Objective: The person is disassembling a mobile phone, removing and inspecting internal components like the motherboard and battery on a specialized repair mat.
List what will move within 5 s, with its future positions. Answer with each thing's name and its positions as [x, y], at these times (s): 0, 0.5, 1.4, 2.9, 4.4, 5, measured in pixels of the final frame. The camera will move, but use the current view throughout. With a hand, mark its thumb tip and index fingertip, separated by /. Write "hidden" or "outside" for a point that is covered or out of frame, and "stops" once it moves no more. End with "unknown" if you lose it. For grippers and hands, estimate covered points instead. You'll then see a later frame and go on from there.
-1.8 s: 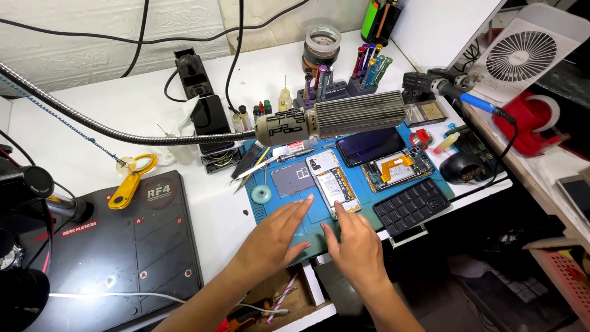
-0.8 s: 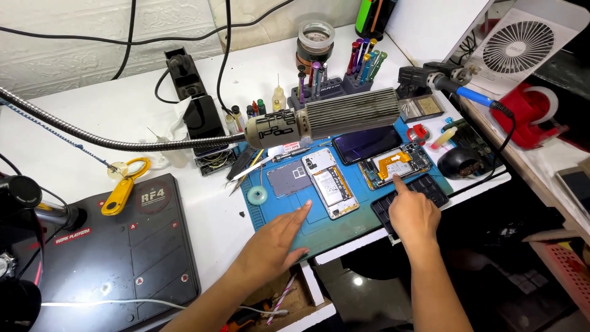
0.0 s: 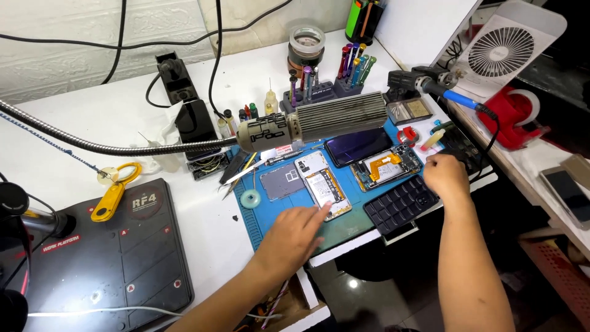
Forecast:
opened phone chassis with battery and motherboard: [385, 167] [385, 167] [394, 158] [243, 224] stops
orange flex cable: [382, 164] [382, 164] [385, 156] [243, 235] stops
left hand: [324, 239]/[329, 205] [377, 215]/[359, 197] [379, 211]/[361, 194] [232, 241]/[230, 219] [225, 240]/[227, 217] [230, 245]/[224, 216]
right hand: [434, 163]/[427, 161] [422, 163]/[421, 164] [413, 157]/[435, 145] [258, 215]/[256, 202] [255, 226]/[248, 221] [269, 249]/[263, 243]

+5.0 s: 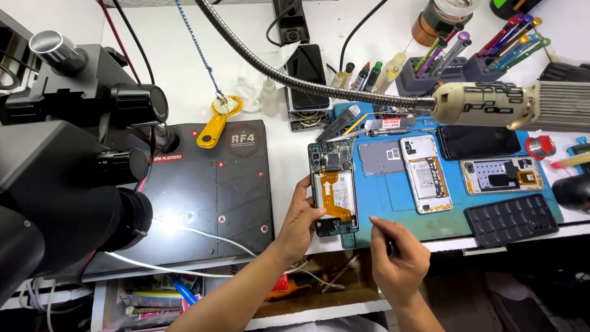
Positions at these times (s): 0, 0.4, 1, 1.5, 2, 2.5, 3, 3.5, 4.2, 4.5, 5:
opened phone chassis with battery and motherboard: [333, 188] [316, 179] [315, 180] [316, 180] [317, 182] [324, 184] [332, 196] [316, 183] [312, 180] [313, 180] [328, 191]
orange flex cable: [332, 200] [319, 191] [318, 192] [319, 191] [319, 193] [327, 196] [332, 207] [319, 195] [316, 194] [317, 193] [332, 205]
left hand: [322, 208]/[318, 176] [319, 206]/[304, 179] [320, 205]/[305, 181] [321, 203]/[310, 172] [321, 200]/[309, 172] [326, 202]/[322, 179] [329, 206]/[334, 189] [334, 212]/[317, 177] [335, 214]/[311, 176] [333, 211]/[314, 178] [340, 220]/[333, 201]
right hand: [376, 227]/[371, 219] [369, 247]/[363, 241] [371, 244]/[365, 238] [372, 243]/[366, 237] [372, 245]/[367, 239] [372, 244]/[364, 240] [346, 197]/[336, 177] [411, 203]/[402, 196] [403, 205]/[391, 202] [404, 205]/[393, 203] [372, 197]/[342, 223]

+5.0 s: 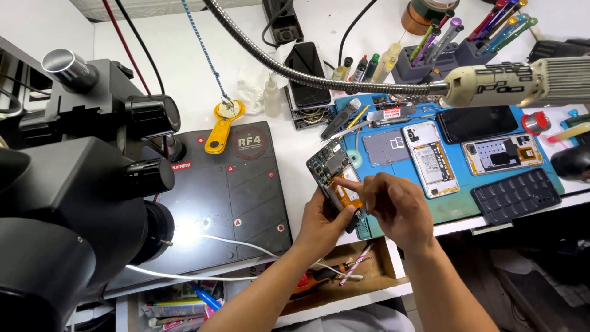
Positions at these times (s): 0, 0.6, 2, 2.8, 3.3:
opened phone chassis with battery and motherboard: [338, 183] [343, 185] [317, 173] stops
orange flex cable: [344, 196] [347, 198] [324, 185] [326, 184] [343, 191]
left hand: [353, 210]/[344, 192] [352, 210]/[345, 192] [344, 200]/[322, 171] [343, 200]/[320, 171] [347, 203]/[325, 174]
right hand: [391, 181]/[362, 210] [386, 171]/[368, 197] [429, 184]/[414, 202] [353, 194]/[359, 182] [365, 190]/[373, 183]

